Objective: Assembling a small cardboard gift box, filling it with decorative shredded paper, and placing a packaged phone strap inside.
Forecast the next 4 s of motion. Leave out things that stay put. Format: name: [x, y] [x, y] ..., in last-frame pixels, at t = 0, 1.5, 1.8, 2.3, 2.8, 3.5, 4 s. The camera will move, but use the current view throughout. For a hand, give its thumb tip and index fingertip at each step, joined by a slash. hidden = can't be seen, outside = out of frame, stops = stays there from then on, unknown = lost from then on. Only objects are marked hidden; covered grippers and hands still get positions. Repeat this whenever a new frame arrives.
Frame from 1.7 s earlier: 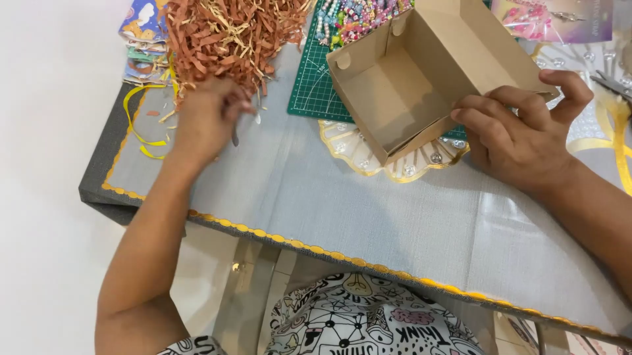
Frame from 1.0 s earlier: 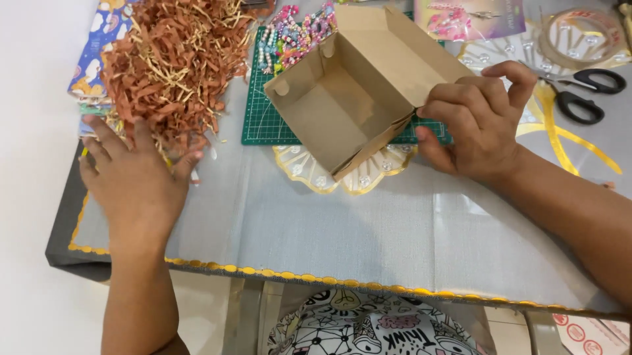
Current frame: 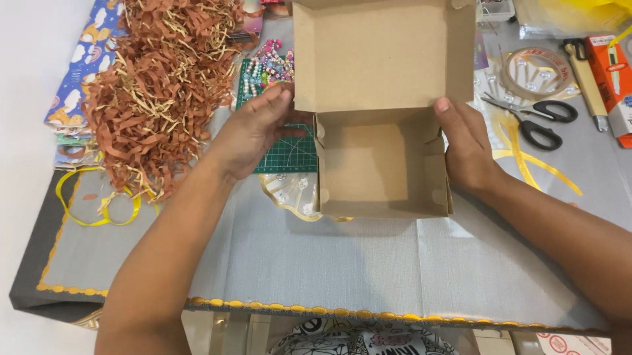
brown cardboard gift box with hinged lid: [381, 113] [357, 169] [363, 164] [354, 148] [355, 155] [352, 154] [345, 170]
left hand: [289, 92]/[314, 87] [290, 104]/[299, 114] [293, 106]/[303, 110] [315, 127]/[318, 125] [312, 118]/[313, 129] [301, 106]/[301, 111] [278, 107]/[288, 100]
right hand: [449, 102]/[432, 134] [408, 126]/[402, 125] [406, 126]/[407, 124] [403, 126]/[403, 125] [388, 108]/[389, 113] [393, 67]/[393, 64] [407, 72]/[397, 70]

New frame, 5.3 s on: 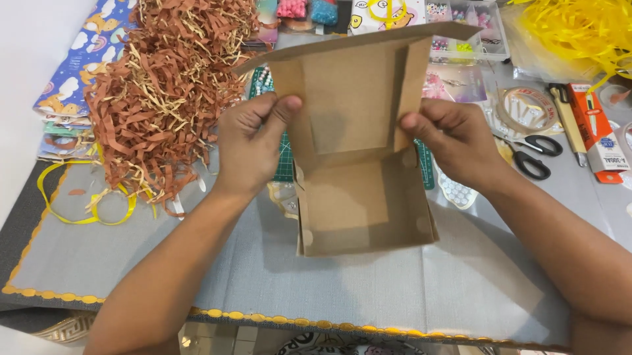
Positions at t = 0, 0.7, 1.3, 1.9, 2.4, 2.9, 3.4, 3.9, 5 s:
brown cardboard gift box with hinged lid: [357, 158] [360, 139] [363, 144] [366, 148] [363, 158] [365, 162] [368, 170] [400, 197] [396, 187]
left hand: [291, 94]/[287, 135] [308, 114]/[307, 131] [336, 129]/[331, 130] [301, 125]/[283, 67] [277, 90]/[268, 50] [276, 92]/[294, 90] [351, 96]/[329, 64] [429, 106]/[410, 134] [432, 120]/[408, 120]
right hand: [405, 119]/[410, 141] [401, 125]/[402, 129] [393, 131]/[394, 127] [426, 121]/[431, 77] [461, 76]/[478, 45] [516, 73]/[466, 65] [437, 100]/[466, 94] [449, 110]/[455, 121] [468, 100]/[452, 126]

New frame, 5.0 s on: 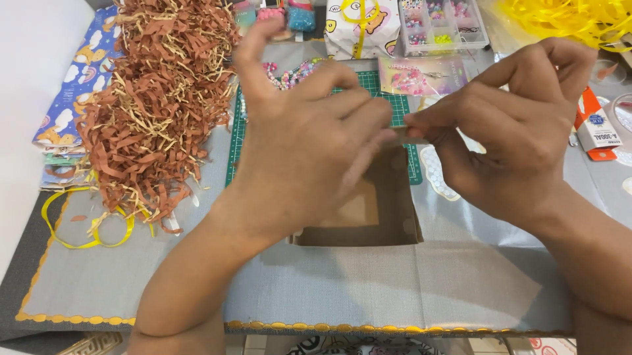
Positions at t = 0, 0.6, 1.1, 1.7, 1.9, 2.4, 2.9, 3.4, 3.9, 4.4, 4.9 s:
brown cardboard gift box with hinged lid: [365, 187] [386, 183] [382, 182] [368, 177] [367, 169] [355, 154] [346, 151] [355, 144] [354, 144] [346, 164] [347, 165]
left hand: [393, 119]/[367, 121] [356, 112]/[354, 125] [344, 104]/[313, 140] [348, 114]/[335, 133] [300, 113]/[293, 119] [282, 104]/[275, 104] [272, 97]/[265, 91] [225, 97]/[268, 82] [281, 101]/[288, 68] [294, 66]/[287, 59] [299, 69]/[269, 23]
right hand: [428, 94]/[415, 122] [382, 126]/[397, 110] [403, 111]/[409, 112] [417, 101]/[437, 113] [424, 86]/[437, 108] [438, 80]/[453, 82] [426, 92]/[449, 33] [453, 47]/[462, 58] [465, 37]/[446, 50] [444, 85]/[429, 64] [453, 102]/[433, 79]

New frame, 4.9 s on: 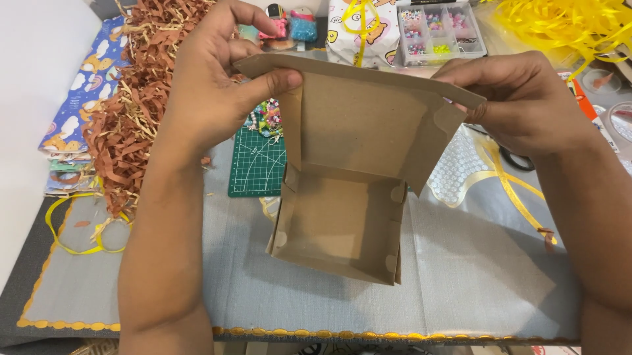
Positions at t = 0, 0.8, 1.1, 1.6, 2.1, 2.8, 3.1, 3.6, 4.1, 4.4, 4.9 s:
brown cardboard gift box with hinged lid: [348, 173] [380, 176] [375, 177] [373, 165] [392, 166] [388, 164] [398, 162] [360, 149] [374, 146] [381, 150] [384, 156]
left hand: [301, 80]/[273, 36] [293, 94]/[319, 75] [283, 89]/[316, 81] [327, 67]/[329, 66] [343, 70]/[350, 68] [325, 64]/[301, 110] [341, 87]/[349, 79] [300, 45]/[296, 69] [331, 68]/[329, 71] [349, 86]/[346, 87] [337, 63]/[342, 81]
right hand: [451, 111]/[431, 89] [456, 59]/[459, 59] [449, 67]/[456, 71] [465, 52]/[442, 58] [489, 42]/[473, 53] [471, 50]/[464, 54] [489, 37]/[479, 47] [454, 72]/[434, 34] [435, 72]/[452, 77] [460, 54]/[458, 45] [472, 56]/[453, 66]

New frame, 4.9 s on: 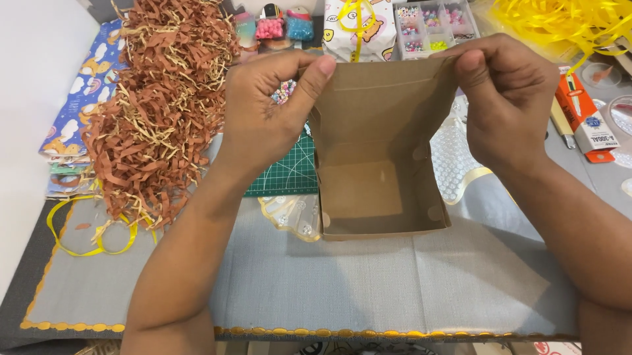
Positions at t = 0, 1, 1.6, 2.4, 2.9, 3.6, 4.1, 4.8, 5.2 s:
brown cardboard gift box with hinged lid: [379, 154] [372, 145] [371, 151] [370, 165] [348, 167] [354, 165] [332, 191] [326, 222] [343, 242]
left hand: [329, 61]/[336, 79] [299, 69]/[297, 34] [292, 72]/[306, 69] [331, 125]/[337, 94] [283, 58]/[271, 83] [276, 72]/[282, 82] [238, 56]/[279, 85] [274, 167]/[297, 164] [280, 231]/[304, 219]
right hand: [465, 52]/[447, 62] [453, 43]/[467, 28] [456, 92]/[426, 81] [415, 87]/[418, 105] [433, 54]/[448, 45] [415, 81]/[438, 61] [268, 206]/[300, 143] [300, 202]/[304, 194] [323, 207]/[327, 213]

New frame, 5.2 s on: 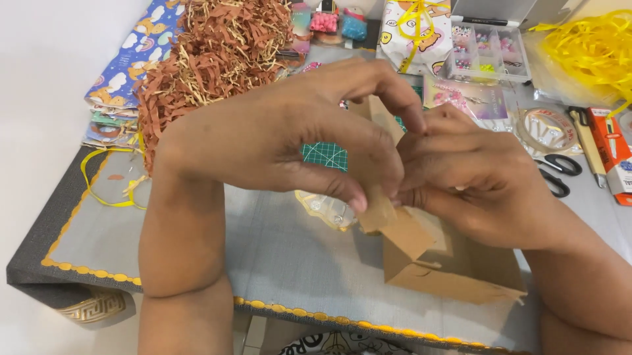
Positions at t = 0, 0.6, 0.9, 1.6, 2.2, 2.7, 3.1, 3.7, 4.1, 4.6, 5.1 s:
brown cardboard gift box with hinged lid: [420, 227] [436, 177] [370, 127] [378, 142] [376, 145] [363, 150] [356, 164] [358, 128] [349, 167] [365, 135] [366, 151]
left hand: [372, 204]/[393, 197] [426, 104]/[410, 106] [327, 98]/[343, 145] [360, 139]/[341, 144] [357, 165]/[343, 180] [347, 161]/[345, 174] [376, 155]/[375, 148] [285, 72]/[210, 147] [299, 120]/[328, 44] [324, 78]/[375, 50] [381, 63]/[408, 89]
right hand: [395, 193]/[395, 200] [528, 142]/[484, 145] [421, 162]/[407, 155] [370, 174]/[393, 181] [372, 181]/[390, 200] [355, 193]/[375, 178] [367, 170]/[392, 163] [368, 178]/[385, 174] [373, 195]/[376, 169] [421, 88]/[449, 80] [415, 102]/[450, 80]

